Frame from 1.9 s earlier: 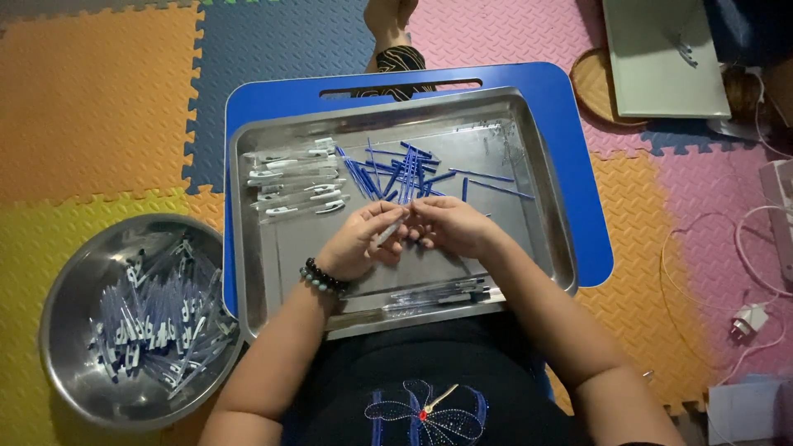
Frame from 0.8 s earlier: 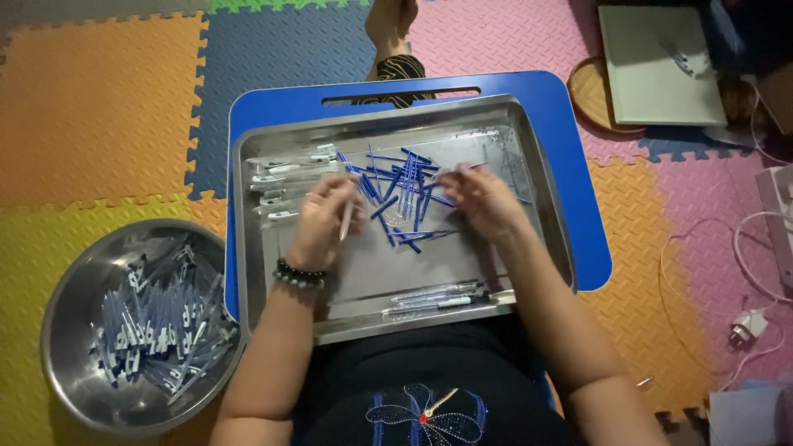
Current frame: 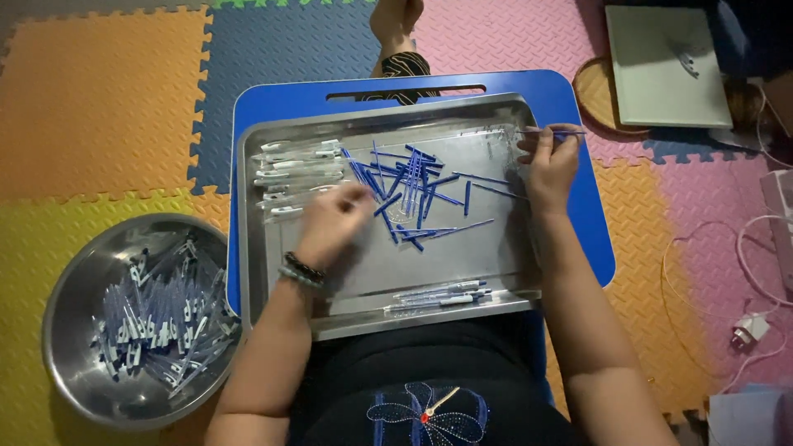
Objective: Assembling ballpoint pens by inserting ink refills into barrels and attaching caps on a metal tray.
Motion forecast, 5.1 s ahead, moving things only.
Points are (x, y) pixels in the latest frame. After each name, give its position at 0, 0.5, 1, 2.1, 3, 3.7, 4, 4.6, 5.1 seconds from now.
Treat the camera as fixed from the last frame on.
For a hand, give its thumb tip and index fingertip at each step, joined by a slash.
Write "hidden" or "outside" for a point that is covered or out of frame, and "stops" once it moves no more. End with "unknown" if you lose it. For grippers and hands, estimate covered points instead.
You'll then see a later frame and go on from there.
clear pen barrel with white clip: (439, 290) (443, 286) (417, 237) (397, 213) (398, 212) (398, 213) (398, 215) (414, 232) (410, 245)
thin blue ink refill: (555, 131) hidden hidden (454, 173) (441, 198) (438, 219) (449, 173) hidden hidden
left hand: (372, 206)/(374, 192) (431, 296)/(429, 291) (407, 248)/(414, 240) (397, 220)/(392, 186) (408, 216)/(407, 194) (412, 222)/(405, 194) (408, 221)/(404, 195) (419, 244)/(422, 220) (415, 253)/(421, 233)
right hand: (549, 130)/(547, 131) (476, 150)/(466, 143) (461, 146)/(468, 138) (449, 168)/(438, 179) (403, 211)/(410, 202) (402, 210)/(408, 210) (421, 204)/(436, 160) (427, 191)/(426, 193) (486, 152)/(480, 154)

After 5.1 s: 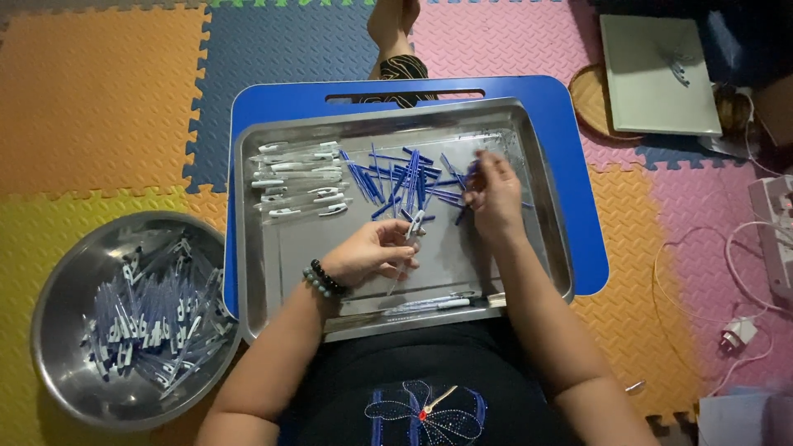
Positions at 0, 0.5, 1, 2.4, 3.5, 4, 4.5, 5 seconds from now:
clear pen barrel with white clip: (408, 244) (403, 247) (338, 204) hidden hidden hidden hidden hidden
clear pen barrel with white clip: (434, 299) (434, 299) (434, 299) (448, 288) (396, 206) stops
thin blue ink refill: hidden (433, 192) (506, 148) (471, 137) (456, 185) (441, 198) (439, 201) (438, 207)
left hand: (413, 253)/(419, 233) (412, 235)/(412, 213) (341, 177)/(337, 167) (432, 286)/(434, 287) (405, 215)/(396, 190) stops
right hand: (485, 153)/(479, 154) (440, 182)/(432, 189) (493, 148)/(495, 149) (466, 147)/(463, 160) (422, 194)/(427, 184) (406, 210)/(412, 199) stops

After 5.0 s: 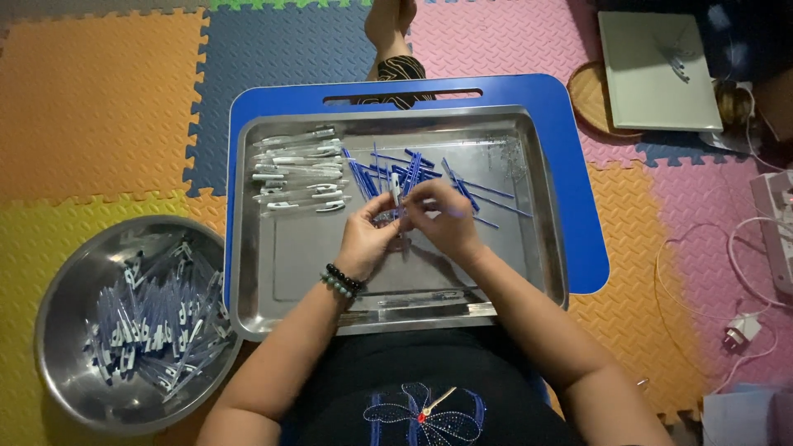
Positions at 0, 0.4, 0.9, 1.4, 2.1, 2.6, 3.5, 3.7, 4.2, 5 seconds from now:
clear pen barrel with white clip: (398, 208) (405, 216) (419, 242) (410, 226) (380, 222) (379, 222) (321, 182) (314, 177) hidden hidden
clear pen barrel with white clip: (424, 297) (424, 297) (424, 297) (424, 297) (424, 297) (424, 297) (424, 297) (424, 297) (424, 297) (400, 214)
thin blue ink refill: (439, 208) hidden hidden hidden (421, 190) (427, 190) (537, 143) (549, 139) (531, 138) (454, 182)
left hand: (408, 217)/(397, 196) (414, 225)/(405, 197) (425, 254)/(427, 225) (414, 229)/(402, 185) (379, 206)/(388, 207) (379, 207)/(390, 209) (335, 171)/(313, 147) (327, 172)/(291, 140) (421, 278)/(425, 268) (400, 211)/(400, 198)
right hand: (405, 206)/(410, 195) (424, 183)/(428, 165) (459, 160)/(451, 165) (432, 182)/(421, 182) (438, 178)/(425, 180) (433, 182)/(427, 184) (530, 141)/(537, 144) (535, 139)/(544, 140) (522, 137)/(527, 140) (422, 194)/(425, 187)

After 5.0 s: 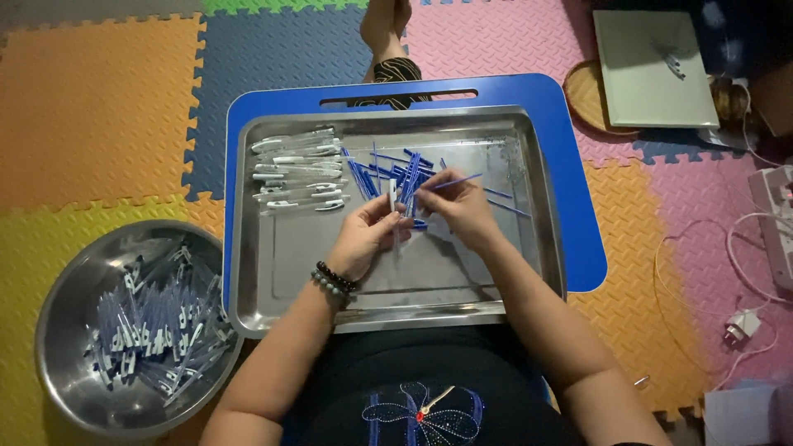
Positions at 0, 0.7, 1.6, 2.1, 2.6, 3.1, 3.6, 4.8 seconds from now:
clear pen barrel with white clip: (395, 214) (395, 215) (397, 217) (414, 231) (412, 246) (411, 248) (390, 236) (307, 137)
thin blue ink refill: (451, 182) (434, 202) (446, 162) (443, 173) (441, 182) (438, 191) (431, 197) hidden
left hand: (397, 212)/(398, 199) (398, 216)/(399, 196) (395, 214)/(393, 197) (415, 233)/(418, 214) (414, 235)/(414, 207) (416, 237)/(417, 206) (401, 218)/(407, 208) (299, 152)/(308, 139)
right hand: (419, 195)/(422, 188) (404, 216)/(409, 204) (419, 196)/(434, 154) (421, 189)/(419, 196) (452, 166)/(452, 159) (451, 169)/(444, 172) (442, 179)/(431, 186) (533, 127)/(522, 126)

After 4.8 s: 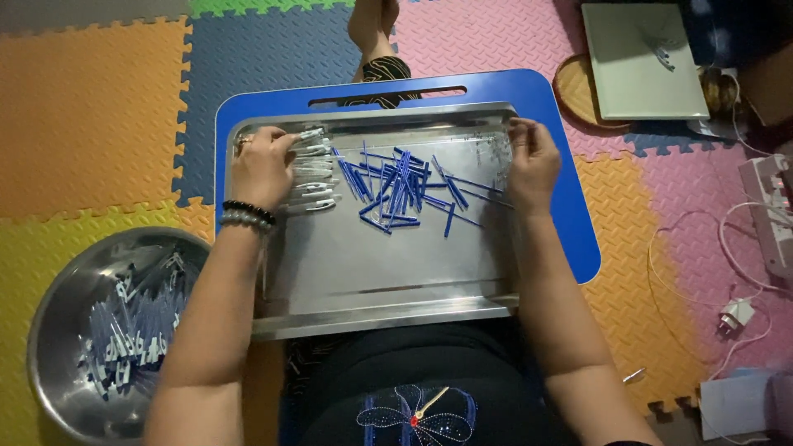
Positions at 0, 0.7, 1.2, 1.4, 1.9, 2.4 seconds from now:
bunch of clear pens with white clips: hidden (122, 338) (122, 338) (126, 330) (127, 320) (127, 239)
left hand: (288, 155)/(297, 141) (104, 328)/(91, 322) (161, 318)/(99, 316) (166, 304)/(97, 322) (162, 331)/(140, 330) (148, 273)/(136, 267)
right hand: (521, 122)/(510, 121) (467, 157)/(468, 150) (477, 153)/(478, 145) (485, 151)/(485, 142) (490, 150)/(494, 143) (498, 189)/(501, 180)

